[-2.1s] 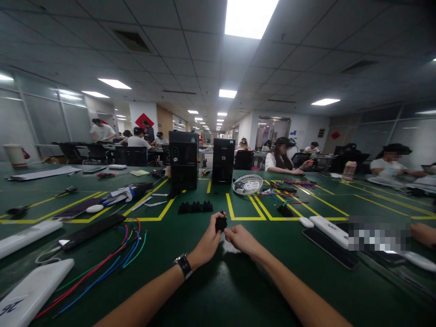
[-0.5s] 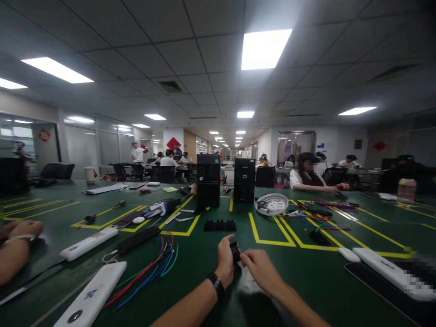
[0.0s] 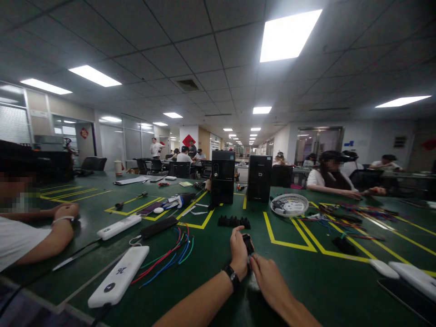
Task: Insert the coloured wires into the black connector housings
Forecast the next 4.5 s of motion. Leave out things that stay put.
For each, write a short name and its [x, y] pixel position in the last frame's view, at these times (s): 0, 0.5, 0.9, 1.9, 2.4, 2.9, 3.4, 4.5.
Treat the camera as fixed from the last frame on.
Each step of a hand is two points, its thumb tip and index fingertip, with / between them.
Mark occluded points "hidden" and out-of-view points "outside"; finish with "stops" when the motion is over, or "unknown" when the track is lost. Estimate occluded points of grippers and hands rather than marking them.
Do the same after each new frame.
black connector housing: [248, 245] [247, 243] [249, 235] hidden [234, 230] [255, 255] [268, 236] [254, 222]
green wire: [249, 258] [250, 255] [255, 248] [249, 250] [248, 253] hidden hidden hidden
left hand: [241, 229]/[242, 228] [243, 228]/[241, 224] [245, 225]/[242, 218] unknown
right hand: [251, 258]/[248, 270] [251, 256]/[247, 268] [256, 250]/[254, 263] [252, 253]/[248, 267] [254, 258]/[253, 269] [251, 262]/[254, 249] [267, 240]/[268, 238] [254, 226]/[254, 223]

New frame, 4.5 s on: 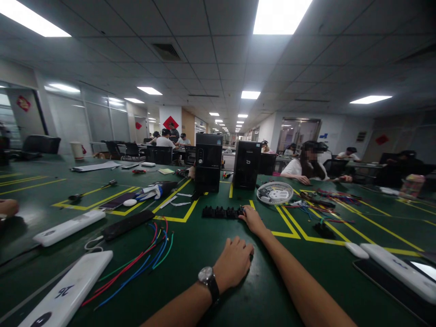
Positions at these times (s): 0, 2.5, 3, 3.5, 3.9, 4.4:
black connector housing: [324, 230] [324, 230] [324, 230] [310, 227] [242, 240] [232, 238]
bunch of coloured wires: [144, 257] [351, 286] [373, 304] stops
left hand: [250, 256]/[253, 255] outside outside [284, 281]/[287, 265] [230, 224]/[232, 226] [227, 219]/[230, 225]
right hand: [240, 216]/[241, 213] [315, 260]/[312, 244] [304, 211]/[304, 213] [299, 219]/[294, 215] [262, 226]/[257, 214] [306, 240]/[300, 238]

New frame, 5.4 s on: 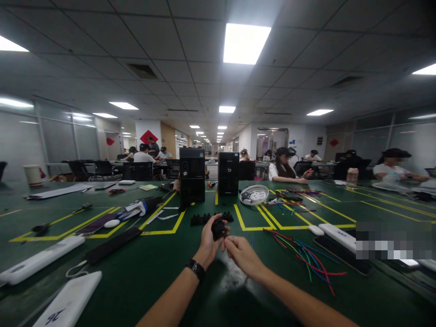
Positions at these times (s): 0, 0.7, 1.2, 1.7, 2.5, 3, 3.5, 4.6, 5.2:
black connector housing: [218, 230] [224, 232] [225, 232] [226, 234] [223, 232] [222, 234] [219, 231] [232, 235] [237, 215]
blue wire: [262, 250] [263, 248] [263, 248] [263, 250] [258, 254] [255, 258] [255, 252] [247, 257] [247, 257]
left hand: [215, 217]/[220, 216] [222, 221]/[229, 221] [221, 221]/[228, 221] [224, 225]/[231, 225] [220, 220]/[221, 219] [218, 223]/[214, 219] [216, 221]/[212, 216] [227, 226]/[228, 226] [196, 223]/[196, 215]
right hand: [225, 241]/[223, 253] [226, 239]/[225, 257] [226, 238]/[230, 257] [226, 241]/[230, 259] [231, 245]/[226, 254] [222, 248]/[218, 261] [226, 242]/[222, 257] [233, 245]/[229, 224] [237, 217]/[235, 210]

